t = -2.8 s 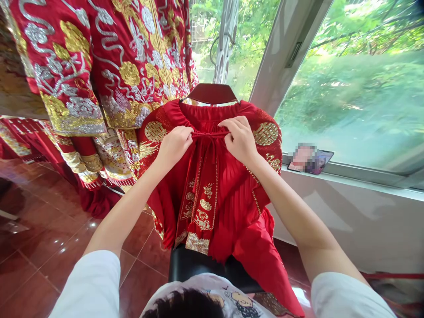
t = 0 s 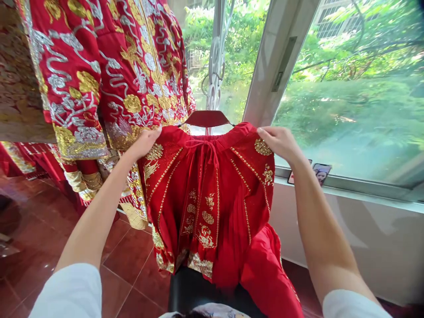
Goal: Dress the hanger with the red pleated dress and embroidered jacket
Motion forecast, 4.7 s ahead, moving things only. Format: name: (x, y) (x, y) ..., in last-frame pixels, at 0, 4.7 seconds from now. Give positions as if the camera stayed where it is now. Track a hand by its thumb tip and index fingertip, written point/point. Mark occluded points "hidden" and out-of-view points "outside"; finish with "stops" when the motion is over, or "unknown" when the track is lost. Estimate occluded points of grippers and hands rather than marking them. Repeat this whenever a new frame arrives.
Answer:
red pleated dress: (211, 203) (213, 192)
left hand: (165, 130)/(160, 140) (181, 186)/(178, 185)
right hand: (252, 131)/(254, 141) (173, 129)/(166, 134)

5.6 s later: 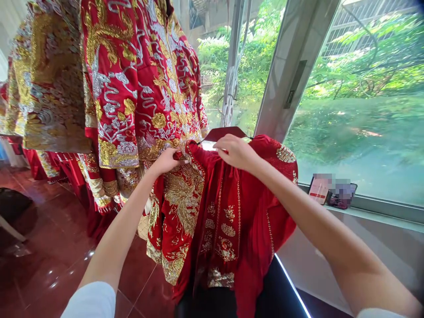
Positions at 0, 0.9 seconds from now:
red pleated dress: (235, 216) (241, 224)
red jacket with gold phoenix embroidery: (178, 212) (184, 206)
left hand: (189, 163)/(185, 161) (197, 155)/(187, 159)
right hand: (217, 146)/(211, 150) (205, 148)/(205, 151)

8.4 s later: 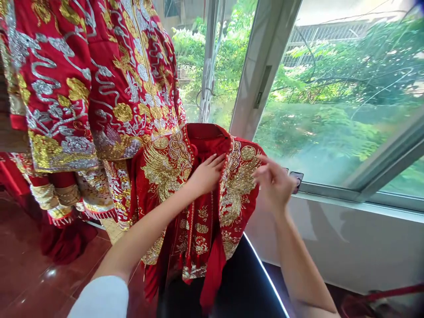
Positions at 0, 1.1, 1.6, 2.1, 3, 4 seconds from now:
red jacket with gold phoenix embroidery: (199, 185) (199, 189) (199, 193) (200, 196) (200, 190) (203, 199)
dark wooden hanger: (205, 131) (201, 121) (201, 131) stops
left hand: (219, 181)/(219, 181) (187, 112)/(168, 126) (167, 136)/(167, 149) (177, 134)/(172, 143) (170, 137)/(160, 145) (196, 207)/(194, 218)
right hand: (256, 167)/(250, 158) (215, 119)/(232, 129) (244, 143)/(241, 150) (235, 142)/(226, 139) (229, 140)/(233, 145) (221, 209)/(233, 185)

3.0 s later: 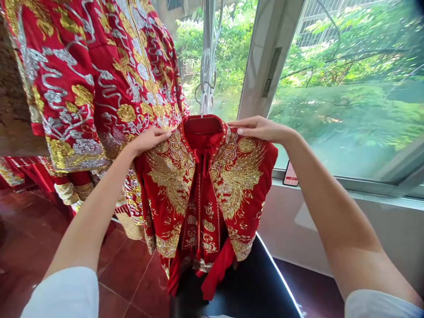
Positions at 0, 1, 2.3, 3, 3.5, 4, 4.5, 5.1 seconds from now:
red jacket with gold phoenix embroidery: (205, 185) (208, 194) (201, 182) (201, 186) (201, 185) (205, 183) (205, 177) (209, 180)
left hand: (174, 134)/(165, 143) (200, 202)/(199, 213) (204, 223)/(206, 214) (203, 217)/(201, 223) (205, 217)/(206, 220) (178, 231)/(185, 238) (174, 248)/(173, 249) (197, 266)/(196, 269)
right hand: (233, 134)/(238, 139) (225, 204)/(236, 180) (193, 204)/(199, 183) (274, 193)/(265, 191) (297, 209)/(305, 208) (224, 248)/(224, 252) (224, 252)/(226, 252) (208, 266)/(209, 266)

